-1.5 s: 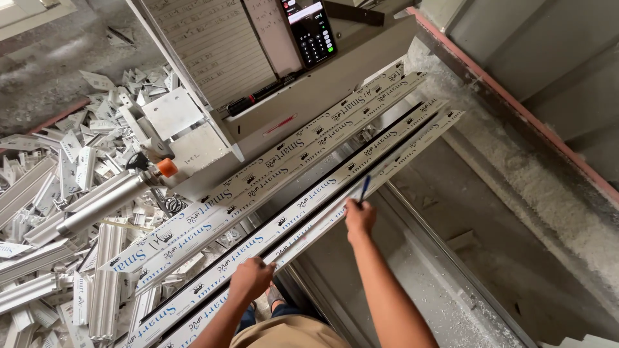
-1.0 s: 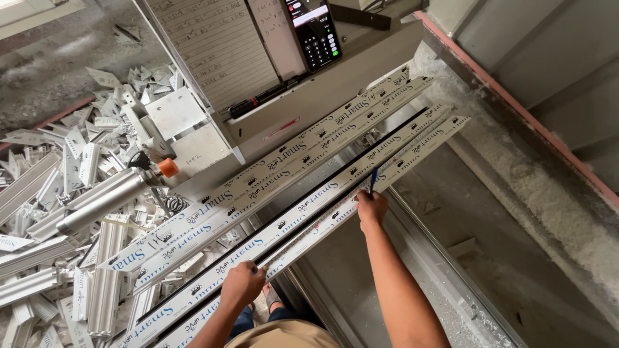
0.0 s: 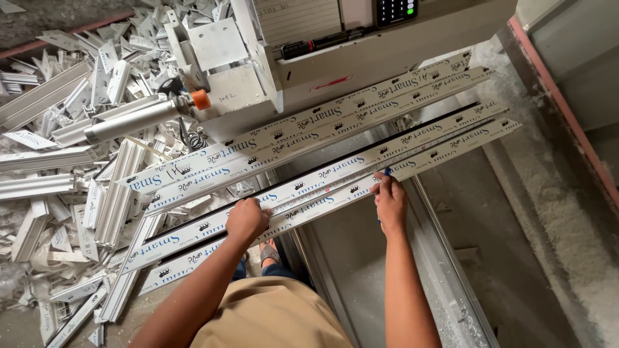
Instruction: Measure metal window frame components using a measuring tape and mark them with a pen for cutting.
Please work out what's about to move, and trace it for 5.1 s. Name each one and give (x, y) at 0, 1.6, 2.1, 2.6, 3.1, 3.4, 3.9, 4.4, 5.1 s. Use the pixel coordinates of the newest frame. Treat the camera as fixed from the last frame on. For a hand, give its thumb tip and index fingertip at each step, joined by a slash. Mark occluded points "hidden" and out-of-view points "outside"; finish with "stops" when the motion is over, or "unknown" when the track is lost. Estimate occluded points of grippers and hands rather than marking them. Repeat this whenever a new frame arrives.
blue marker pen: (387, 175) hidden hidden (395, 273) (357, 229) (344, 212) (327, 191) (340, 196) (351, 200)
blue tape measure: (263, 213) (222, 212) (229, 214) (231, 212) (229, 215) (219, 215) (191, 235) (185, 233) (203, 219)
white mitred frame profile with black seal: (309, 186) (288, 177) (290, 180) (291, 176) (290, 178) (289, 176) (294, 178) (310, 181) (313, 184)
left hand: (271, 211)/(259, 211) (235, 211)/(224, 216) (240, 212)/(230, 217) (242, 213)/(230, 217) (240, 218)/(229, 220) (231, 217)/(221, 220) (206, 232)/(196, 241) (201, 228)/(192, 235) (220, 222)/(212, 229)

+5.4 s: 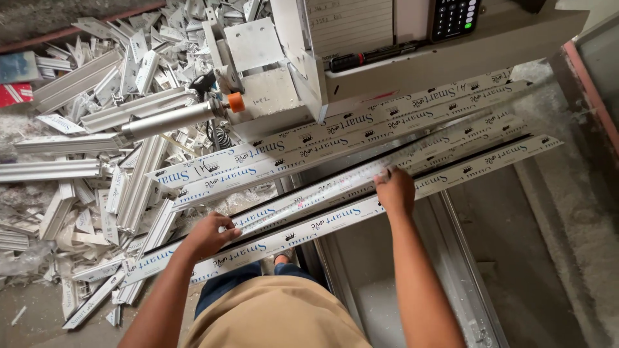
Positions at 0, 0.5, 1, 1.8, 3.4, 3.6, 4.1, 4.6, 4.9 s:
blue marker pen: (386, 175) hidden hidden hidden (409, 226) (383, 257) (366, 211) (341, 218) (310, 225)
blue tape measure: (222, 230) (220, 233) (223, 232) (220, 233) hidden hidden (252, 162) stops
white mitred frame profile with black seal: (331, 190) (330, 203) (333, 202) (327, 205) (330, 202) (330, 202) (327, 202) (310, 208) (310, 208)
left hand: (241, 234)/(231, 235) (239, 234)/(229, 236) (239, 234)/(230, 235) (236, 233)/(227, 237) (254, 232)/(224, 208) (266, 196)/(249, 185) (290, 224)/(280, 200) (274, 241)/(267, 205) (293, 228)/(309, 222)
right hand: (378, 180)/(384, 177) (361, 199)/(370, 179) (347, 203)/(359, 181) (346, 204)/(357, 184) (396, 221)/(411, 218) (386, 236)/(386, 231) (374, 193)/(365, 190) (360, 310)/(369, 314) (313, 241)/(312, 225)

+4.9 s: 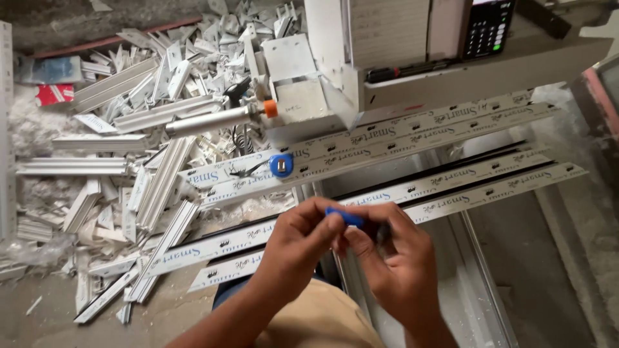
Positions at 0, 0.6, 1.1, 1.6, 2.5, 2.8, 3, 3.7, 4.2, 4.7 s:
blue marker pen: (348, 218) (337, 224) (343, 260) (349, 302) hidden hidden hidden hidden hidden hidden
white mitred frame profile with black seal: (358, 198) (358, 198) (358, 198) (358, 198) (342, 213) (344, 205) (343, 206) (362, 254) (407, 258) (430, 274)
left hand: (334, 220)/(345, 216) (326, 229)/(331, 223) (312, 257)/(310, 257) (325, 277)/(320, 291) (242, 247)/(230, 232) (248, 252)/(234, 224) (246, 253)/(237, 225) (265, 303)/(256, 265) (365, 276)/(356, 254) (392, 260)/(381, 259)
right hand: (352, 232)/(350, 218) (358, 246)/(347, 199) (354, 278)/(351, 241) (323, 300)/(336, 299) unknown

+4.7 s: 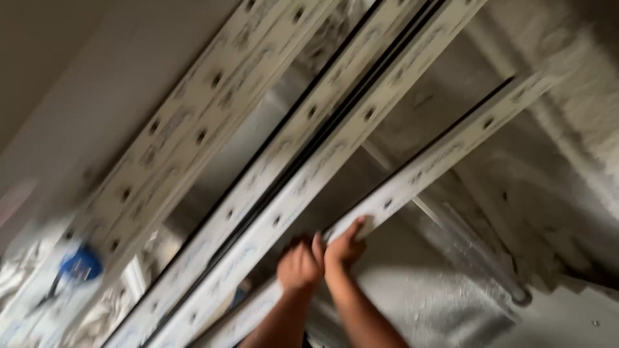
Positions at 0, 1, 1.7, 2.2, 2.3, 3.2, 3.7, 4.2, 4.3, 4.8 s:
white mitred frame profile with black seal: (363, 217) (379, 195) (373, 185) (340, 230) (330, 234) (242, 176) (244, 186) (247, 182) (247, 182) (238, 190)
left hand: (318, 224)/(310, 222) (330, 208)/(324, 217) (325, 212)/(319, 212) (284, 306)/(269, 255) (266, 321)/(244, 268) (207, 254)/(172, 232) (208, 242)/(183, 234) (218, 221)/(196, 213) stops
right hand: (362, 202)/(363, 204) (346, 182)/(373, 162) (334, 182)/(362, 165) (367, 173)/(380, 167) (358, 172)/(371, 161) (265, 121)/(325, 97) (262, 157)/(292, 127) (239, 187)/(240, 156) (239, 188)/(240, 157) (236, 185)/(239, 144)

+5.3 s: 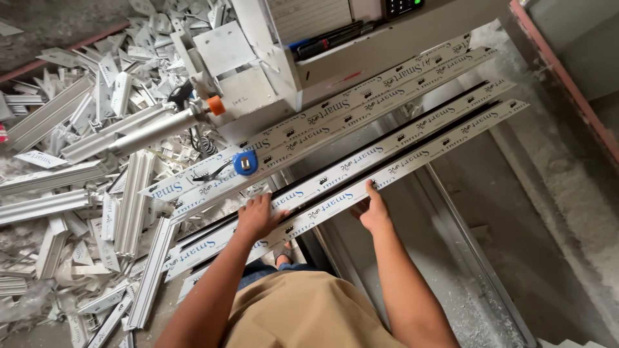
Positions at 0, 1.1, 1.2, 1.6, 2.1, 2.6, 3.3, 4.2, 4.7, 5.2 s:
white mitred frame profile with black seal: (339, 174) (333, 164) (335, 165) (336, 156) (334, 160) (330, 168) (378, 180) (215, 316) (107, 324) (262, 280)
white mitred frame profile with black seal: (356, 195) (371, 207) (373, 206) (359, 205) (365, 205) (369, 205) (311, 195) stops
left hand: (289, 214)/(268, 195) (218, 231)/(217, 213) (218, 234)/(215, 212) (216, 241)/(207, 214) (230, 239)/(218, 211) (237, 240)/(226, 216) (215, 283)/(195, 252) (51, 257)/(46, 231) (2, 215)/(7, 194) outside
right hand: (368, 180)/(361, 181) (379, 197)/(378, 199) (376, 198)/(389, 202) (362, 197)/(371, 187) (361, 200)/(371, 194) (361, 192)/(372, 185) (356, 164)/(364, 160) outside outside/(151, 318) (251, 303)/(250, 288)

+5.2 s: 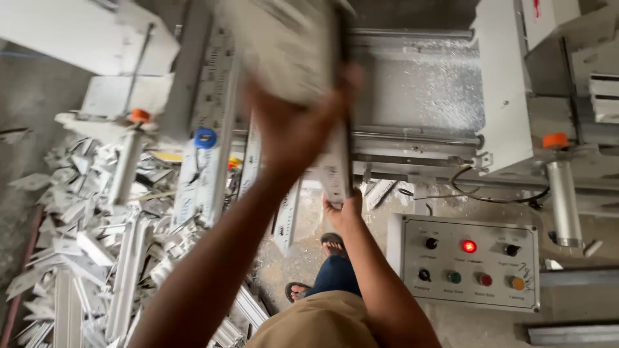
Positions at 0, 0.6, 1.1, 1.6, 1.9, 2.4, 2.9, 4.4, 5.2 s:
white mitred frame profile with black seal: (319, 116) (350, 120) (363, 133) (364, 120) (376, 66) (378, 71) (391, 90) (384, 106) (391, 73)
left hand: (344, 101)/(321, 77) (373, 100)/(361, 89) unknown
right hand: (350, 187)/(338, 184) (365, 143)/(353, 145) (371, 134)/(367, 135) (363, 128)/(369, 127) (369, 110)/(371, 111) (380, 112)/(373, 118) (392, 137)/(385, 146) (391, 153)/(386, 142) (393, 203)/(368, 192)

